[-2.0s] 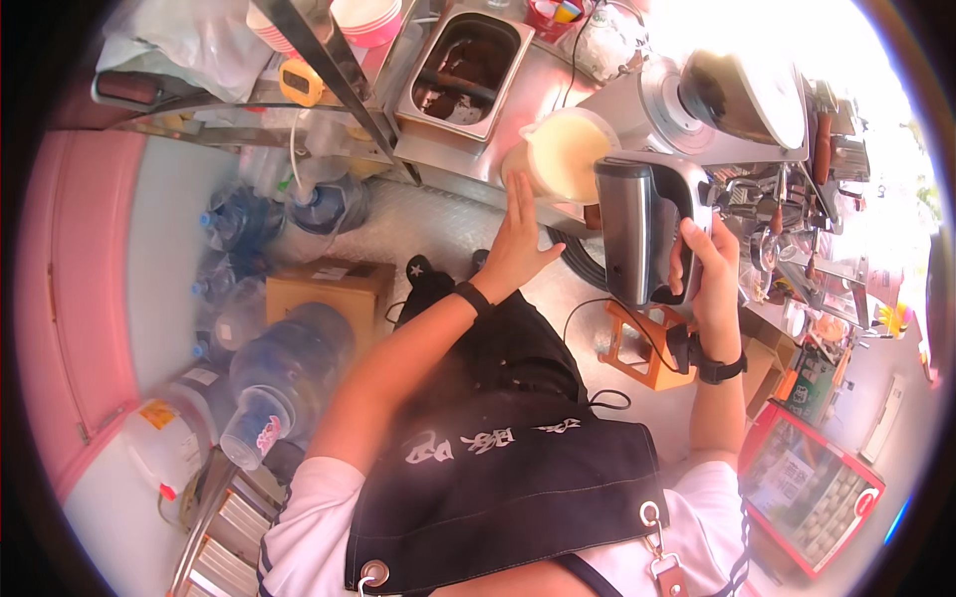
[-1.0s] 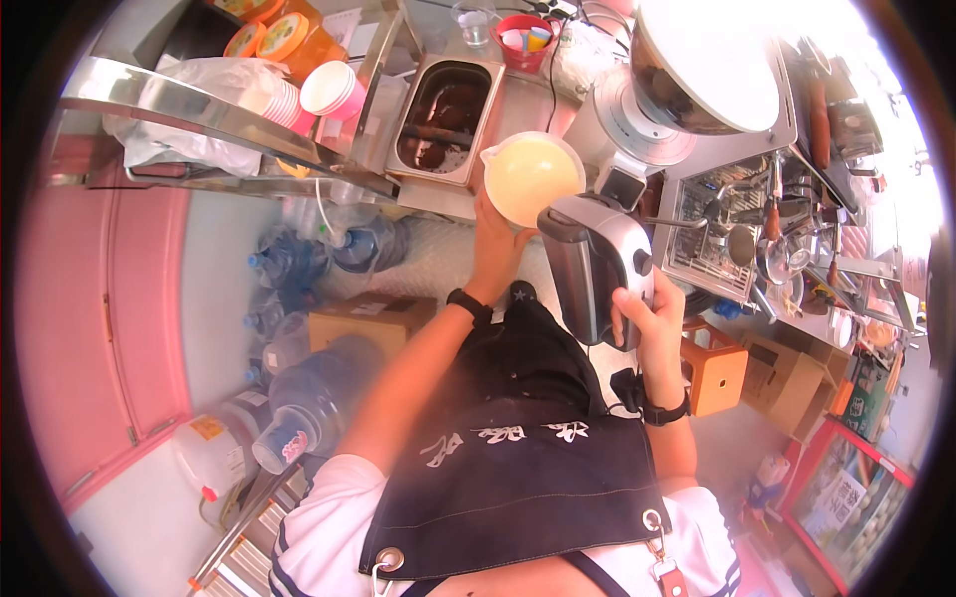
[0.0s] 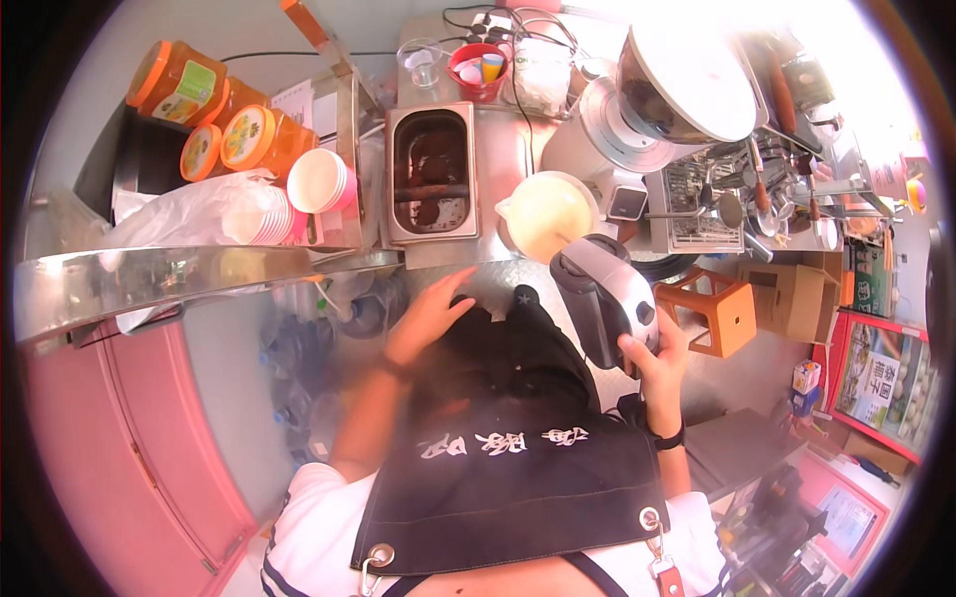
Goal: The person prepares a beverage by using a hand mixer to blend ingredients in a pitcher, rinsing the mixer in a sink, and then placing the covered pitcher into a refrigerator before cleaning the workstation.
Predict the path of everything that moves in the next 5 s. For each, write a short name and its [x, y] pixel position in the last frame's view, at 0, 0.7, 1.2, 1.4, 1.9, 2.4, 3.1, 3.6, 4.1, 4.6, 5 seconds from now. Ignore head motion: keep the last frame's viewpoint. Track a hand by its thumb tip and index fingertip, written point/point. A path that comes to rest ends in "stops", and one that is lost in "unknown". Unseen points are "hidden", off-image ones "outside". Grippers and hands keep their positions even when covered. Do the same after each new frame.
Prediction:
silver and black hand mixer: [603, 298] [615, 297] [621, 297] [621, 299] [614, 300] [612, 303] [611, 308] [615, 311] [627, 308] [635, 301] [635, 303]
left hand: [471, 303]/[473, 267] [493, 295]/[496, 266] [495, 304]/[497, 273] [497, 305]/[500, 275] [500, 311]/[502, 283] [500, 315]/[503, 284] [500, 316]/[503, 286] [506, 310]/[510, 277] [524, 302]/[530, 266] stops
right hand: [619, 339]/[629, 316] [632, 337]/[640, 306] [638, 337]/[646, 317] [638, 340]/[645, 323] [631, 344]/[643, 318] [628, 348]/[641, 316] [629, 349]/[640, 319] [634, 348]/[643, 322] [646, 341]/[652, 326] [654, 337]/[659, 323] [655, 336]/[658, 322]

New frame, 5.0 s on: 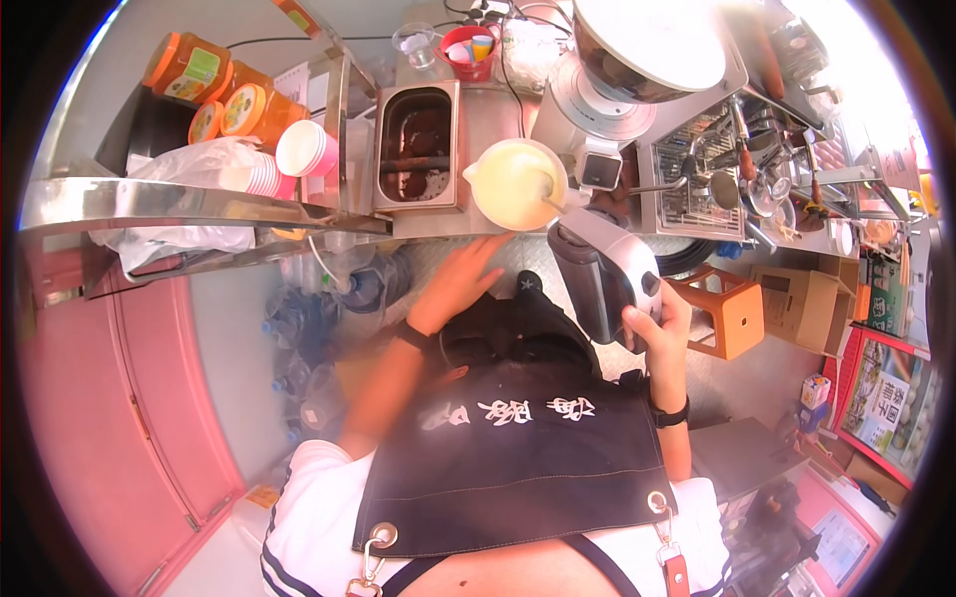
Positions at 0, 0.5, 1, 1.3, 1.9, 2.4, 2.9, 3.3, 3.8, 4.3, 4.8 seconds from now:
silver and black hand mixer: [603, 273] [601, 274] [600, 274] [601, 274] [601, 276] [596, 276] [589, 278] [581, 275] [579, 279] stops
right hand: [624, 309]/[629, 295] [621, 310]/[626, 296] [619, 311]/[624, 298] [620, 315]/[626, 297] [620, 314]/[626, 299] [614, 314]/[621, 297] [606, 318]/[613, 298] [599, 316]/[610, 292] [598, 320]/[612, 296] [598, 322]/[614, 295] [602, 318]/[612, 306]

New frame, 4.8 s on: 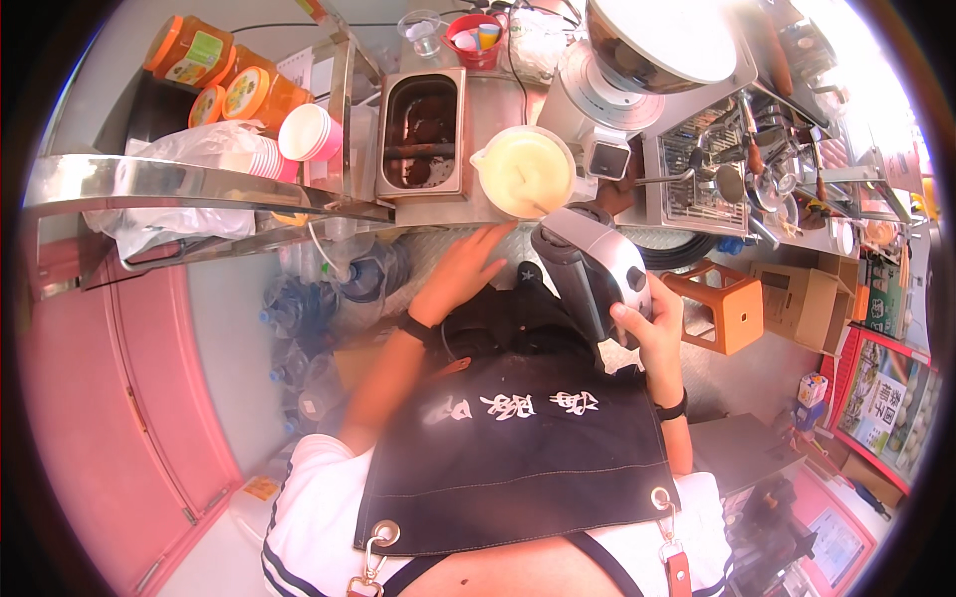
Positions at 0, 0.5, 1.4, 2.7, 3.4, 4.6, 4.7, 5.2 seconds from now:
right hand: [610, 308]/[621, 296] [614, 307]/[621, 300] [613, 305]/[621, 300] [644, 284]/[624, 292] [647, 287]/[623, 292] [637, 289]/[622, 291] stops

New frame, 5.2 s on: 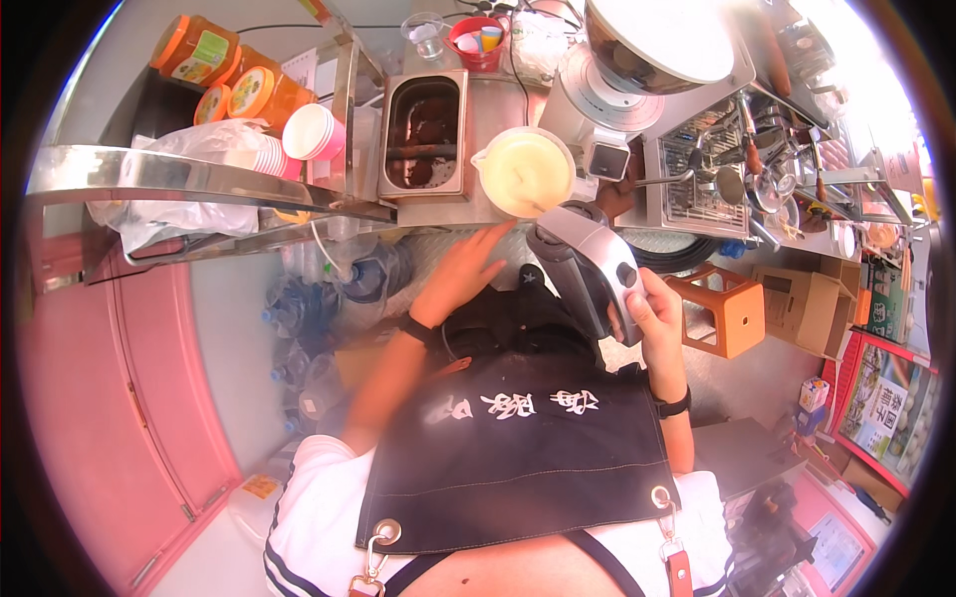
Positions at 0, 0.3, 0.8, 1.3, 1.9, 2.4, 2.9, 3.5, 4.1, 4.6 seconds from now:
silver and black hand mixer: [584, 272] [583, 270] [585, 269] [585, 262] [579, 209] [564, 171] [579, 181] [575, 193] [568, 195] [561, 194]
left hand: [501, 265]/[513, 221] [501, 265]/[512, 223] [501, 264]/[513, 223] [503, 261]/[513, 220] [490, 261]/[495, 223] [482, 263]/[485, 224] [481, 259]/[486, 221] [484, 260]/[490, 223] [489, 262]/[495, 221] [503, 263]/[497, 203]
right hand: [630, 292]/[619, 289] [628, 293]/[616, 287] [628, 288]/[618, 287] [628, 267]/[615, 269] [596, 157]/[592, 189] [578, 112]/[576, 147] [589, 122]/[589, 155] [586, 133]/[586, 167] [577, 136]/[581, 170] [567, 134]/[574, 168]

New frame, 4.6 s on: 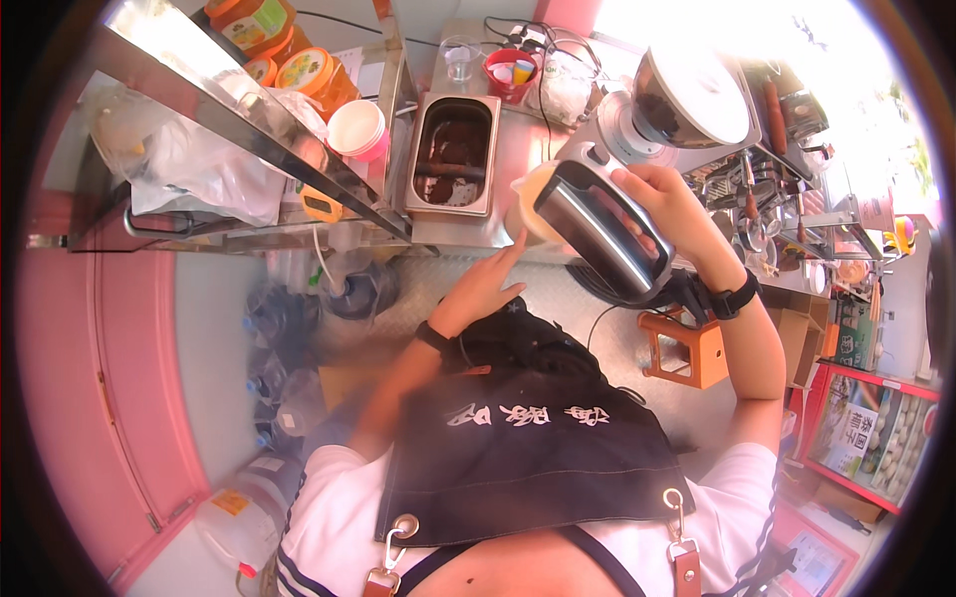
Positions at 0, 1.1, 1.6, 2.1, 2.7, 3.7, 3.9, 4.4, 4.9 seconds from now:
silver and black hand mixer: [603, 224] [606, 204] [628, 235] [626, 238] [642, 250] [637, 258] [632, 251] [618, 240] [611, 244]
left hand: [520, 286]/[524, 229] [525, 291]/[526, 228] [523, 290]/[526, 228] [520, 288]/[523, 227] [467, 237]/[475, 240] [444, 152]/[450, 145] [460, 49]/[467, 49] [506, 22]/[502, 22] [521, 43]/[509, 39]
right hand: [617, 173]/[614, 203] [622, 160]/[620, 182] [661, 191]/[644, 203] [662, 206]/[641, 208] [667, 236]/[654, 227] [662, 256]/[648, 236] [658, 252]/[644, 234] [651, 271]/[642, 252] [634, 279]/[632, 273]

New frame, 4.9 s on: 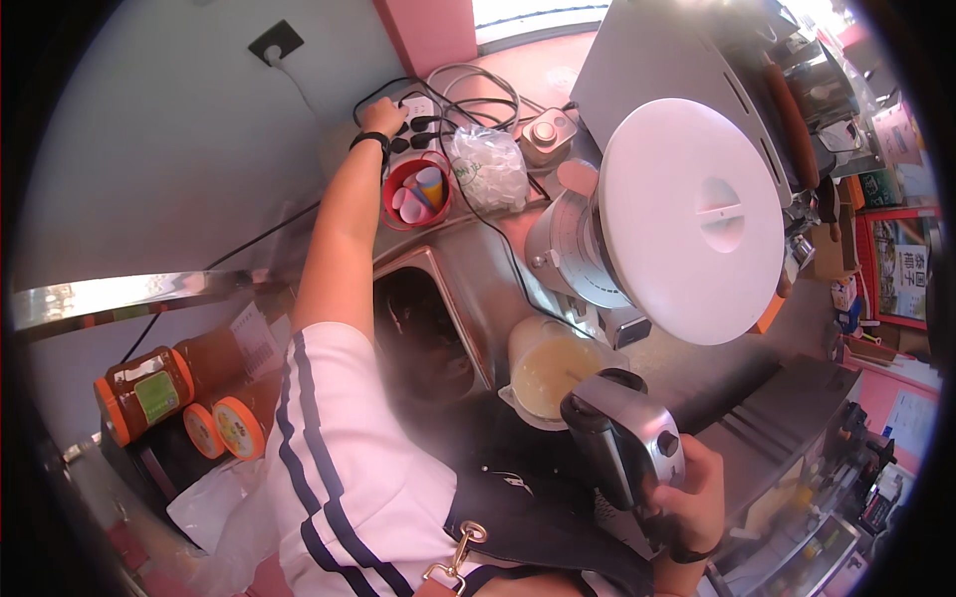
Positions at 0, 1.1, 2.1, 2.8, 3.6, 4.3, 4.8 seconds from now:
silver and black hand mixer: [624, 436] [620, 432] [655, 443] [695, 464] [712, 431] [701, 420] [698, 410]
clear plastic pitcher of cream mixture: [553, 372] [553, 372] [553, 372] [553, 372] [553, 372] [548, 385] [561, 399]
left hand: [407, 110]/[392, 110] [403, 100]/[398, 100] [278, 32]/[260, 39] [840, 484]/[858, 476] [639, 355]/[619, 327] [588, 371]/[598, 369] [580, 391]/[595, 394]
right hand: [651, 496]/[653, 450] [641, 493]/[645, 447] [689, 448]/[683, 368] [732, 411]/[687, 397] [813, 390]/[759, 360] [747, 413]/[720, 360] [739, 400]/[702, 362]

